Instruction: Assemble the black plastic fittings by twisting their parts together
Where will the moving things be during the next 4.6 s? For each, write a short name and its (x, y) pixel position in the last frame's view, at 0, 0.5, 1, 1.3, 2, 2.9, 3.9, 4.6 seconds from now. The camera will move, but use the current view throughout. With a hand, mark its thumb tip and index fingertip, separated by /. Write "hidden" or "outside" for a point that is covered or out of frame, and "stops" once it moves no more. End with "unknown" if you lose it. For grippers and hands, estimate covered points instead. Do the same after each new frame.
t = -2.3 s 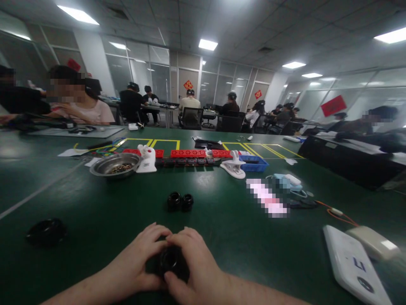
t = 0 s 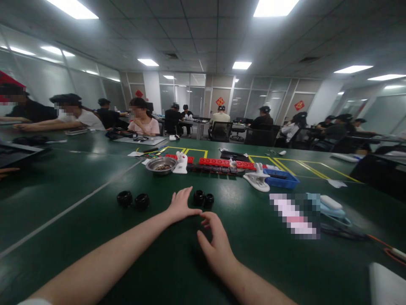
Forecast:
black plastic fitting: (199, 197) (197, 198) (188, 218) (197, 231) (197, 235) stops
left hand: (200, 209)/(193, 187) (201, 205)/(197, 196) (191, 228)/(190, 215) (199, 247)/(199, 233) (193, 251)/(200, 232) (193, 248)/(200, 232) (191, 250)/(199, 234) (191, 251)/(200, 233)
right hand: (203, 233)/(200, 215) (202, 232)/(199, 215) (206, 226)/(207, 208) (198, 236)/(205, 213) (198, 247)/(194, 220) (195, 246)/(194, 223) (191, 242)/(197, 221) (198, 246)/(196, 215)

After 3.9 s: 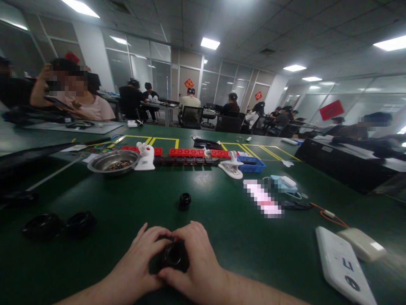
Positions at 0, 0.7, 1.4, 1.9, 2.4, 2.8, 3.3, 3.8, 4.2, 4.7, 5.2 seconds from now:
right hand: (164, 274)/(170, 240) (173, 281)/(168, 237) (168, 269)/(173, 236) (172, 269)/(172, 241) (169, 268)/(176, 233) (173, 270)/(181, 228) (175, 269)/(177, 229) (172, 277)/(171, 234) (180, 263)/(171, 236) (181, 273)/(170, 238) (175, 276)/(167, 243)

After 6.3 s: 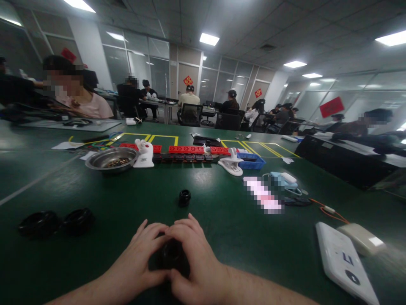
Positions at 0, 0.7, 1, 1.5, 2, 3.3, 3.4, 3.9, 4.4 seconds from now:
left hand: (165, 266)/(176, 240) (169, 268)/(175, 243) (165, 264)/(177, 238) (165, 267)/(176, 243) (166, 268)/(176, 243) (168, 269)/(175, 245) (168, 268)/(173, 247) (166, 267)/(174, 246) (164, 265)/(177, 241)
right hand: (176, 277)/(166, 240) (170, 278)/(169, 231) (173, 265)/(168, 230) (171, 261)/(175, 224) (161, 271)/(173, 226) (170, 277)/(168, 231) (165, 276)/(174, 225) (172, 273)/(169, 230) (178, 272)/(168, 236)

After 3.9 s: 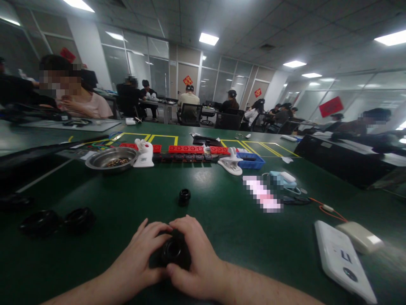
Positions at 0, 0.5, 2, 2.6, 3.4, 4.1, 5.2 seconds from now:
right hand: (172, 271)/(169, 229) (179, 270)/(168, 235) (177, 274)/(165, 237) (174, 269)/(170, 229) (174, 264)/(168, 234) (179, 271)/(166, 238) (177, 271)/(162, 243)

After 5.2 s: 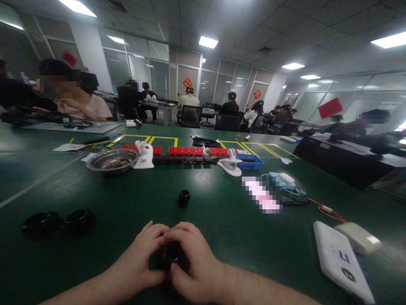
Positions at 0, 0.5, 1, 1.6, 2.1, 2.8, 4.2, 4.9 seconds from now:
right hand: (176, 270)/(162, 242) (177, 273)/(166, 233) (181, 266)/(170, 230) (178, 271)/(169, 230) (175, 271)/(165, 236) (172, 274)/(167, 232) (174, 270)/(163, 243) (169, 279)/(164, 234)

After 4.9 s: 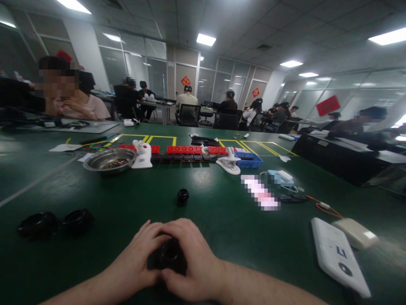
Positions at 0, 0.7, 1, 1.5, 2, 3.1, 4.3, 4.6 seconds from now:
left hand: (164, 269)/(175, 241) (166, 271)/(175, 244) (160, 266)/(176, 240) (160, 268)/(177, 239) (161, 267)/(176, 238) (160, 266)/(174, 243) (164, 278)/(175, 237) (166, 270)/(177, 241)
right hand: (167, 278)/(162, 233) (160, 280)/(164, 229) (173, 273)/(162, 237) (174, 274)/(160, 239) (174, 276)/(160, 242) (164, 268)/(163, 234) (171, 272)/(161, 245) (165, 272)/(164, 237)

